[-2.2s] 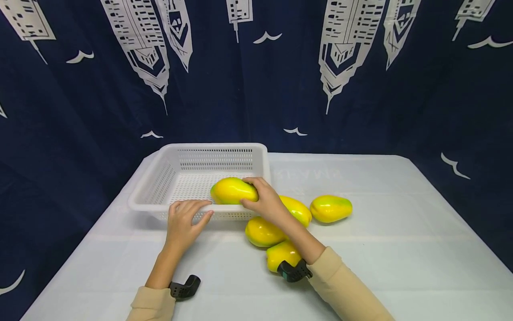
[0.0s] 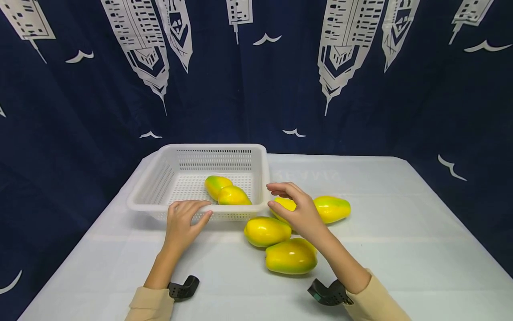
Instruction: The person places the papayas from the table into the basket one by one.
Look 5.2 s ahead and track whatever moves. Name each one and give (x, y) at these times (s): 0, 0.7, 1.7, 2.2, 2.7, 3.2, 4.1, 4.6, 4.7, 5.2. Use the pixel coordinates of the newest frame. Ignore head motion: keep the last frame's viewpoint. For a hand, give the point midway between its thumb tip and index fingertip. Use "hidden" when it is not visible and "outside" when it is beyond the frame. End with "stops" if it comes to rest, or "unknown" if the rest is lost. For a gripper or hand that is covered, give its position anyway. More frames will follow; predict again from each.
right hand: (273, 194) (291, 205) (304, 224) (300, 230) (298, 233) (299, 235) (296, 238) (292, 246) (291, 248) (290, 254)

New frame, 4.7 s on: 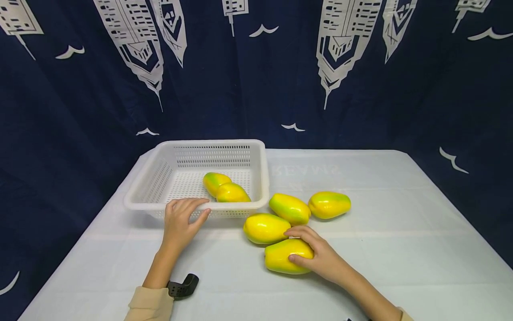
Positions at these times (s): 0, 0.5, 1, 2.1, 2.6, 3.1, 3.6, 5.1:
yellow papaya: (289, 256) (290, 258) (289, 258) (290, 258) (290, 259) (291, 252) (293, 240) (295, 222)
right hand: (291, 245) (290, 251) (291, 254) (294, 256) (294, 256) (296, 247) (300, 237) (303, 220)

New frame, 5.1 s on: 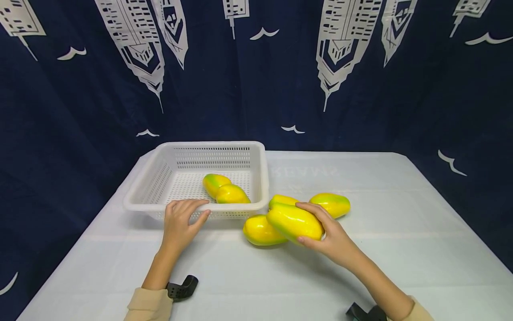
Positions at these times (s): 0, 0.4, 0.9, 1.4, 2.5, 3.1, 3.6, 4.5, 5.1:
yellow papaya: (295, 223) (291, 216) (287, 209) (281, 202) (267, 182) (258, 178) (248, 180) (239, 178) (238, 181)
right hand: (302, 221) (298, 215) (294, 208) (288, 200) (274, 178) (264, 173) (254, 175) (244, 175) (243, 178)

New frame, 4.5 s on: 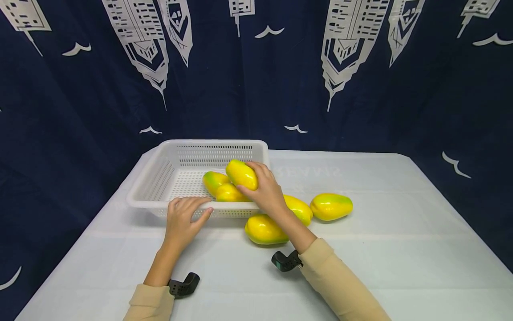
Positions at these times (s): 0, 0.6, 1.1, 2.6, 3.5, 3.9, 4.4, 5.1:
right hand: (247, 174) (246, 177) (245, 180) (248, 179) (253, 178) (255, 180) (258, 183) (269, 193)

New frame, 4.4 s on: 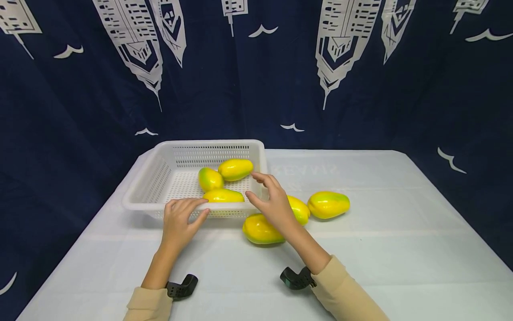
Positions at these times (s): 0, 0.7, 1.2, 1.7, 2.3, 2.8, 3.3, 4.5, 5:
right hand: (254, 183) (266, 193) (274, 207) (277, 220) (277, 225) (274, 229) (272, 233) stops

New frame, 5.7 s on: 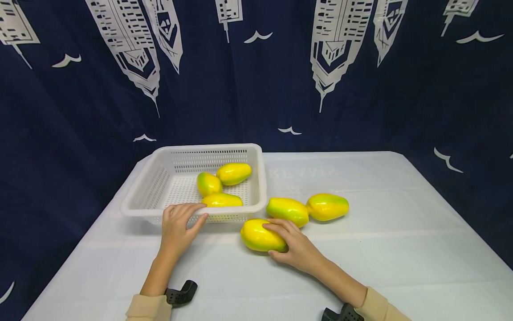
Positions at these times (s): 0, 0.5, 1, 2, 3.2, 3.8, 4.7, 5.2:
yellow papaya: (264, 235) (263, 237) (258, 238) (256, 237) (265, 222) (269, 217) stops
right hand: (271, 239) (270, 240) (267, 242) (266, 242) (276, 227) (280, 222) stops

